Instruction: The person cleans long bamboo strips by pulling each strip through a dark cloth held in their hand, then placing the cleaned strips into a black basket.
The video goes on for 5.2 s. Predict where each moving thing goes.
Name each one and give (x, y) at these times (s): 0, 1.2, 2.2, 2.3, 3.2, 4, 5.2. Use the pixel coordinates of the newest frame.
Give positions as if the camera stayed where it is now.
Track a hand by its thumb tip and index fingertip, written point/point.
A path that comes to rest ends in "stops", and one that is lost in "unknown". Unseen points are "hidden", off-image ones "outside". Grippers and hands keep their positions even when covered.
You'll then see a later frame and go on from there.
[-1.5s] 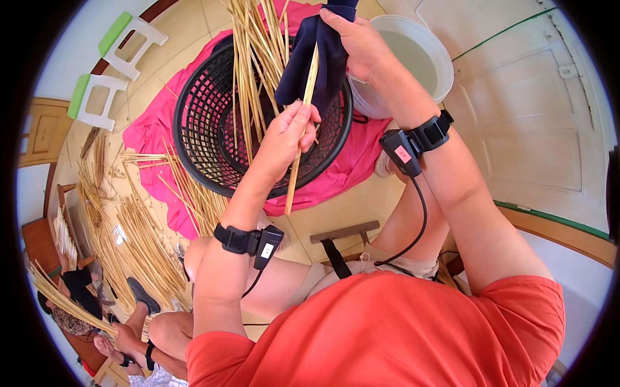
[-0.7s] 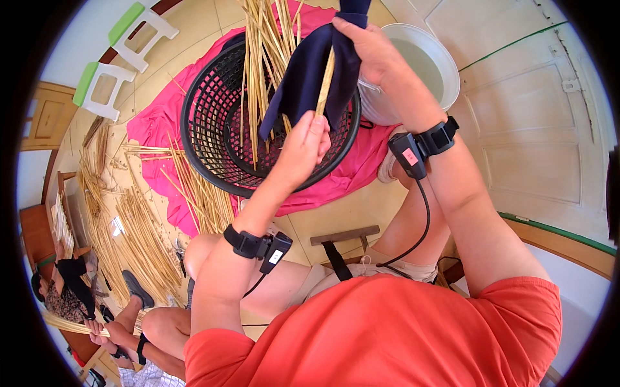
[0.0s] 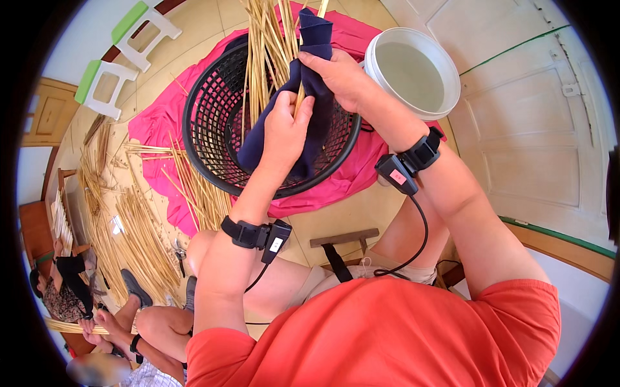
dark navy cloth: (308, 87) (309, 80) (364, 37) (358, 40) (297, 102) (297, 140) (291, 124)
long bamboo strip: (302, 89) (301, 89) (360, 72) (360, 73) (273, 70) (196, 115) (267, 97)
left hand: (305, 96)/(302, 108) (305, 97)/(307, 115) (335, 145)/(324, 170) (336, 145)/(324, 170) (236, 61)/(250, 65) (148, 102)/(153, 101) (250, 72)/(264, 70)
right hand: (301, 54)/(295, 60) (295, 66)/(291, 72) outside outside (284, 103)/(285, 106) (300, 144)/(301, 137) (274, 111)/(270, 118)

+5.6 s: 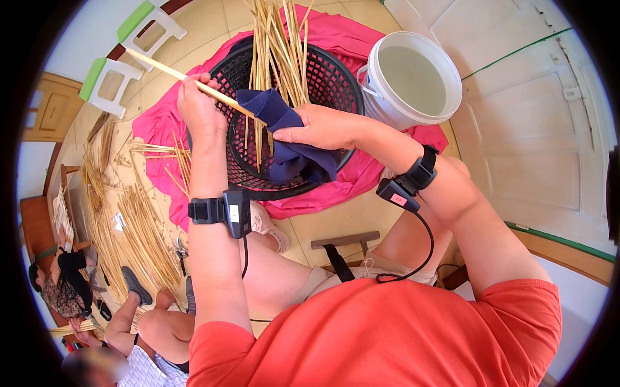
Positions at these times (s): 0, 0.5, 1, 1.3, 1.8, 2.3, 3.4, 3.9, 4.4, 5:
dark navy cloth: (286, 135) (292, 130) (311, 103) (330, 67) (349, 60) (313, 93) (314, 74) (321, 77) (362, 52) (302, 124)
long bamboo strip: (223, 99) (221, 82) (220, 70) (328, 105) (336, 91) (303, 91) (306, 92) (318, 83) (341, 82) (289, 95)
left hand: (189, 78)/(201, 76) (212, 75)/(226, 70) (223, 75)/(234, 77) (324, 119)/(331, 131) (324, 117)/(326, 131) (305, 94)/(308, 103) (304, 94)/(309, 115) (312, 103)/(317, 117) (319, 112)/(323, 130) (259, 70)/(274, 72)
right hand: (276, 138)/(282, 145) (285, 128)/(289, 126) (304, 77)/(302, 82) (348, 37)/(334, 46) (369, 15)/(358, 20) (304, 61)/(297, 68) (310, 53)/(303, 63) (333, 38)/(325, 46) (377, 13)/(368, 16) (291, 107)/(292, 108)

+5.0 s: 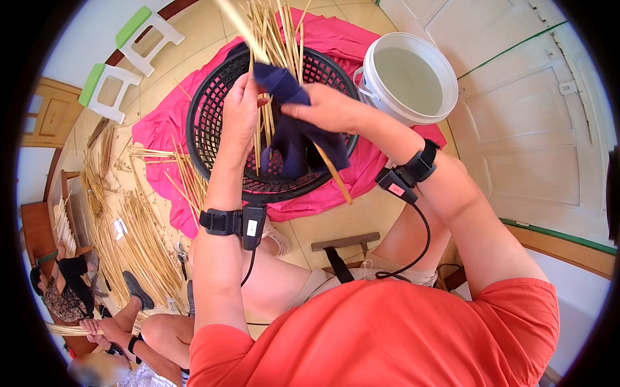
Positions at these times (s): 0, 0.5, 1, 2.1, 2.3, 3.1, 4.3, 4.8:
dark navy cloth: (295, 126) (283, 127) (307, 136) (286, 139) (289, 147) (326, 133) (290, 133) (289, 132)
long bamboo strip: (283, 97) (248, 104) (213, 124) (265, 115) (236, 116) (193, 136) (266, 106) (235, 94)
left hand: (253, 73)/(268, 75) (205, 74)/(215, 75) (143, 122)/(151, 114) (224, 80)/(232, 79) (189, 87)/(195, 89) (138, 114)/(146, 115) (231, 71)/(243, 71) (199, 75)/(211, 71)
right hand: (285, 109)/(286, 110) (280, 136)/(285, 133) (306, 144)/(309, 136) (268, 128)/(271, 137) (273, 147)/(278, 155) (314, 128)/(320, 126) (273, 116)/(270, 123) (281, 132)/(284, 130)

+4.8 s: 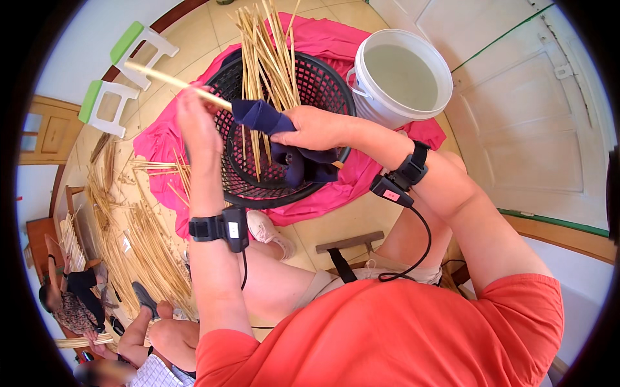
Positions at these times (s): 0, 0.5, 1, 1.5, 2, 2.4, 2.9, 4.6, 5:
dark navy cloth: (286, 140) (287, 144) (312, 98) (345, 68) (307, 109) (306, 96) (354, 61) (367, 59) (342, 67)
long bamboo strip: (231, 106) (213, 114) (277, 107) (328, 105) (297, 106) (304, 103) (325, 94) (332, 90) (327, 91)
left hand: (195, 89)/(207, 85) (184, 104)/(199, 104) (282, 114)/(284, 120) (314, 132)/(320, 145) (298, 124)/(300, 131) (299, 119)/(310, 134) (308, 137)/(302, 141) (301, 147)/(292, 147) (310, 139)/(302, 144)
right hand: (277, 140)/(281, 138) (281, 147)/(285, 142) (311, 65)/(300, 75) (367, 21)/(358, 25) (296, 88)/(290, 93) (306, 67)/(300, 75) (368, 17)/(359, 22) (382, 17)/(374, 20) (350, 28)/(340, 35)

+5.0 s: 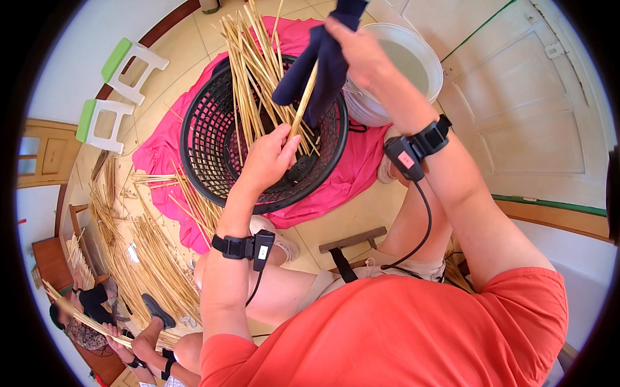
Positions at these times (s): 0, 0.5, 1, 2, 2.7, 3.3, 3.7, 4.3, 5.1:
dark navy cloth: (322, 63) (290, 121) (283, 145) (295, 115) (291, 111) (293, 114) (298, 103) (316, 88) (308, 76)
long bamboo strip: (309, 89) (285, 87) (233, 102) (132, 155) hidden hidden hidden hidden hidden
left hand: (297, 139)/(290, 145) (248, 103)/(258, 112) (236, 99)/(246, 99) (124, 153)/(133, 148) (153, 230)/(152, 229) (203, 244)/(200, 243) (157, 199)/(162, 197) (227, 110)/(232, 116) (266, 137)/(258, 132)
right hand: (325, 22)/(317, 30) (278, 92)/(275, 100) (269, 147)/(272, 144) (279, 94)/(277, 93) (280, 82)/(281, 84) (278, 86)/(279, 88) (288, 69)/(287, 73) (309, 60)/(306, 67) (298, 60)/(294, 65)

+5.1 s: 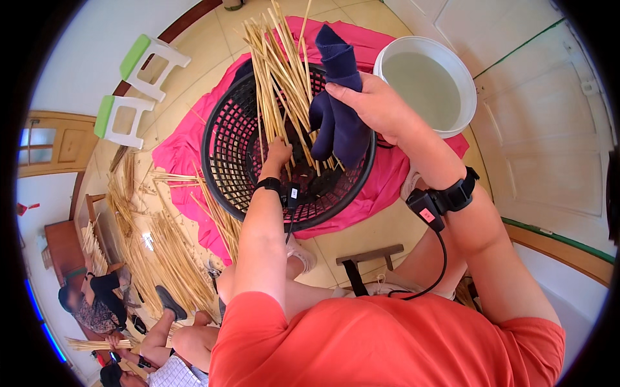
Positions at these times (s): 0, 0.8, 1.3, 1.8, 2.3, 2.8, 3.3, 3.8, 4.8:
dark navy cloth: (339, 104) (337, 105) (335, 111) (319, 127) (330, 95) (364, 71) (349, 75) (351, 77) (368, 74)
long bamboo strip: hidden (265, 127) (278, 159) (275, 120) (337, 122) (359, 128) (352, 122) (361, 145) (349, 124)
left hand: (289, 146)/(281, 140) (277, 146)/(278, 143) (290, 185)/(286, 168) (276, 144)/(294, 138) (331, 169)/(340, 181) (337, 216)/(340, 223) (330, 203)/(328, 209) (340, 204)/(338, 222) (327, 182)/(325, 196)
right hand: (329, 86)/(323, 89) (333, 80)/(327, 85) (319, 89)/(314, 94) (305, 101)/(300, 107) (358, 39)/(340, 51) (387, 11)/(373, 21) (388, 1)/(378, 12) (404, 0)/(394, 14) (399, 9)/(386, 22)

